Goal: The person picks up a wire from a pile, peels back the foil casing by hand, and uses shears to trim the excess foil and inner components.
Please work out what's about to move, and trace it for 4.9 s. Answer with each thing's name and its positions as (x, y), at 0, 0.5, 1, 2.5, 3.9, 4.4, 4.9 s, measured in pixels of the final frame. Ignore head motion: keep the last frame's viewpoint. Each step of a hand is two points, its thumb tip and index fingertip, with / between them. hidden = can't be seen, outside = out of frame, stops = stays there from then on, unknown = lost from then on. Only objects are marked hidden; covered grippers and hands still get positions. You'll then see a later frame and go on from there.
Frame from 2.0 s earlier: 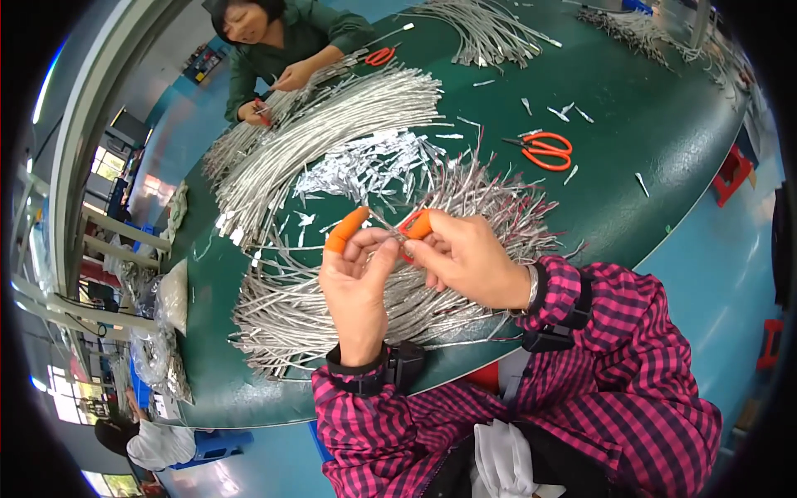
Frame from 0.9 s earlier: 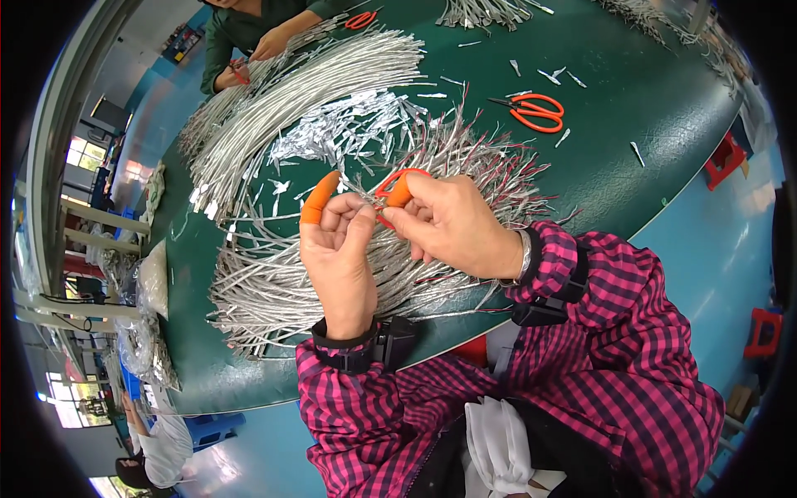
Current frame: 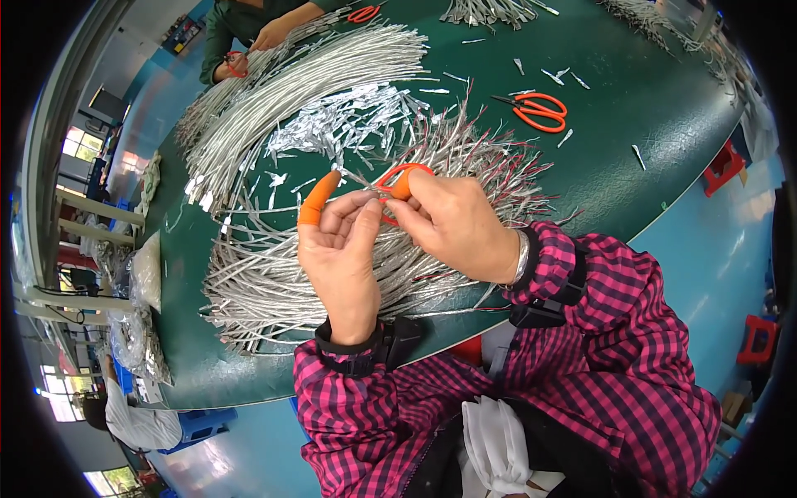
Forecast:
right hand: (395, 205)/(404, 195) (394, 213)/(406, 205) (397, 207)/(406, 200) (394, 209)/(408, 207) (393, 218)/(404, 207) (392, 211)/(402, 201) (390, 207)/(394, 208)

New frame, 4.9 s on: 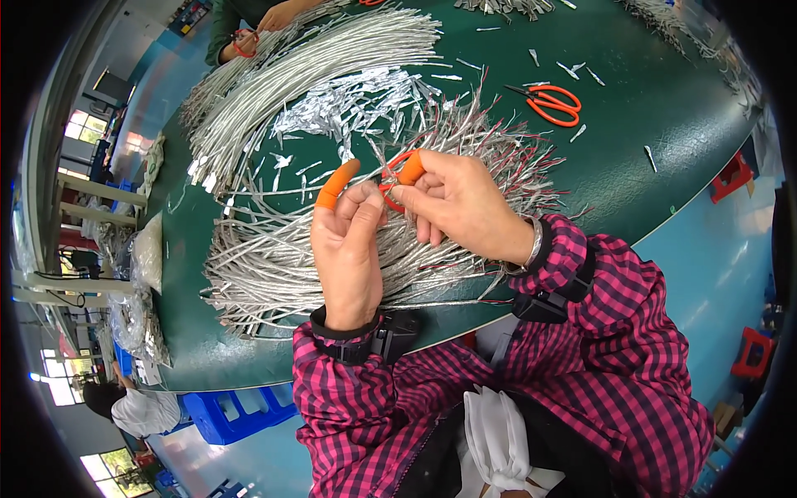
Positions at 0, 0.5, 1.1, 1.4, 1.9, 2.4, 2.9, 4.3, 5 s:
left hand: (376, 197)/(356, 165) (375, 197)/(357, 164) (378, 198)/(360, 165) (375, 198)/(356, 165) (384, 197)/(346, 160) (382, 201)/(334, 161) (375, 201)/(350, 170) stops

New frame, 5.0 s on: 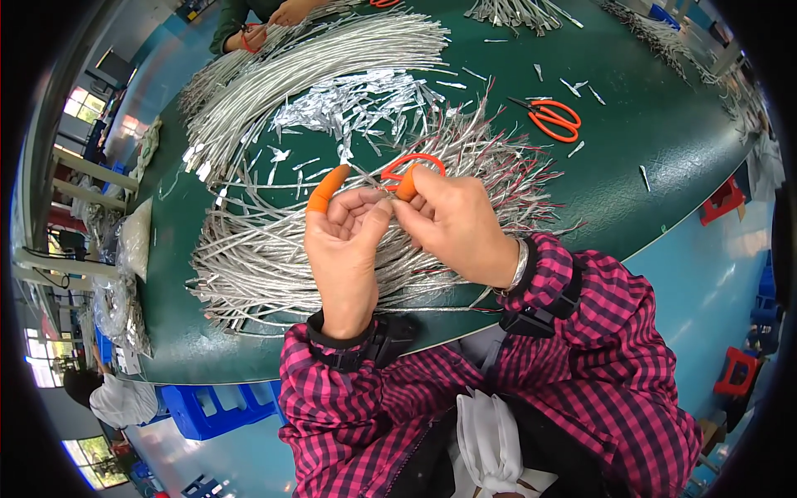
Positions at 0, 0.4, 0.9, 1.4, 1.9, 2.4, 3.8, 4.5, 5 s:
silver braided wire with foil end: (387, 194) (385, 199) (385, 195) (389, 191) (389, 171) (378, 202) (379, 205) (376, 192) (387, 185)
left hand: (384, 203)/(349, 170) (384, 208)/(346, 169) (383, 202)/(344, 165) (391, 204)/(347, 160) (354, 198)/(316, 160) (367, 205)/(329, 164) (371, 210)/(347, 153) (338, 195)/(325, 151) (351, 201)/(329, 165)
right hand: (397, 208)/(411, 202) (397, 209)/(408, 203) (397, 207)/(400, 210) (396, 202)/(397, 208) (400, 186)/(390, 189) (394, 208)/(385, 207) (393, 210)/(386, 219) (395, 201)/(381, 207) (399, 193)/(384, 196)

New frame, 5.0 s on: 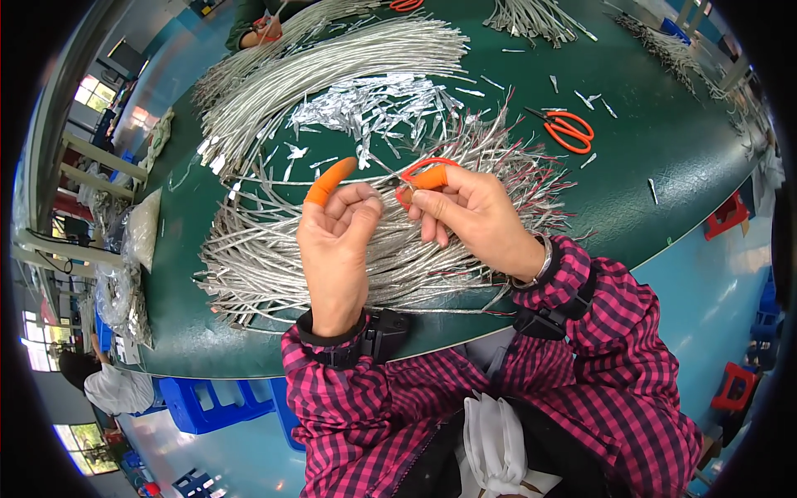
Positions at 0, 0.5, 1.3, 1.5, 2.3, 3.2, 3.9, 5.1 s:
silver braided wire with foil end: (408, 188) (412, 178) (317, 170) (331, 170) (326, 173) (354, 183) (361, 185) (364, 186)
red-handled shears: (417, 178) (417, 181) (416, 186) (419, 188) (456, 150) (440, 156) (436, 165) (435, 166)
left hand: (372, 202)/(350, 166) (405, 205)/(396, 174) (318, 185)/(325, 163) (328, 182)/(333, 166) (330, 188)/(330, 166) (348, 191)/(346, 177) (350, 194)/(350, 182) (353, 196)/(353, 184)
right hand: (420, 197)/(404, 199) (424, 193)/(411, 174) (431, 187)/(427, 168) (437, 185)/(428, 169) (451, 178)/(456, 129) (452, 187)/(469, 165) (451, 190)/(454, 173) (450, 193)/(461, 174)

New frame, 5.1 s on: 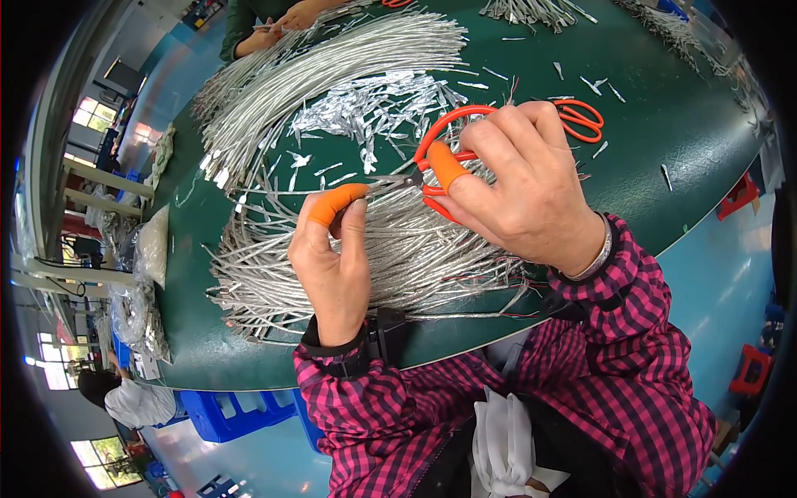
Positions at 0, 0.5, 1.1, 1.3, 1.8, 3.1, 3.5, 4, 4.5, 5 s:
red-handled shears: (442, 168) (444, 178) (440, 180) (439, 187) (436, 191) (437, 188) (439, 184) (433, 191) stops
left hand: (359, 203)/(359, 192) (357, 206)/(358, 194) (361, 210)/(360, 202) (357, 212)/(356, 204) (358, 212)/(359, 198) (363, 208)/(366, 188) (378, 212)/(364, 186) (381, 205)/(362, 188) (382, 204)/(367, 190) (387, 207)/(376, 196)
right hand: (460, 194)/(470, 175) (453, 203)/(462, 168) (449, 205)/(458, 174) (452, 212)/(452, 176) (441, 208)/(438, 168) (435, 207)/(439, 166) (436, 199)/(444, 161) (428, 207)/(438, 171) stops

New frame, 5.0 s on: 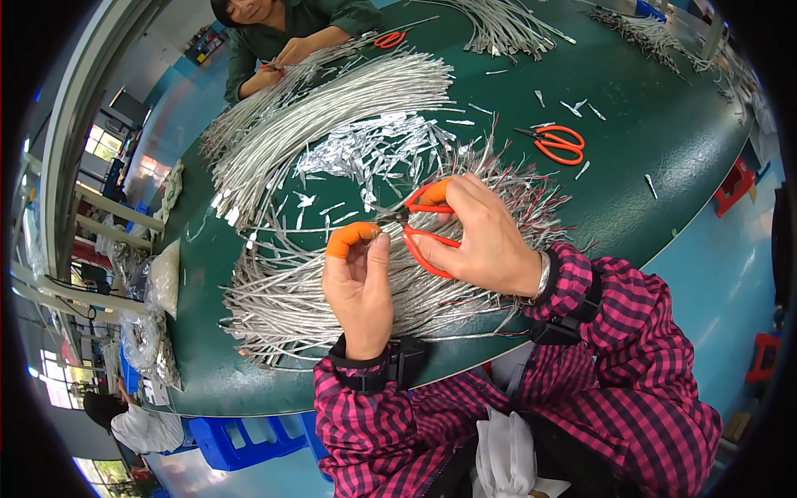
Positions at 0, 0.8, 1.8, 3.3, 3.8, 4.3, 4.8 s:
silver braided wire with foil end: (379, 230) (387, 236) (377, 214) (397, 235) (398, 237) (400, 248) (402, 246)
red-handled shears: (426, 223) (435, 220) (431, 202) stops
left hand: (386, 241)/(376, 231) (389, 247)/(385, 240) (370, 246)/(366, 229) (380, 239)/(384, 228) (381, 238)/(380, 225) (384, 239)/(392, 226) (385, 251)/(398, 232)
right hand: (426, 236)/(430, 202) (430, 232)/(431, 207) (432, 222)/(430, 188) (420, 227)/(417, 227) (421, 219)/(431, 186) (416, 241)/(411, 241) (416, 238)/(408, 249)

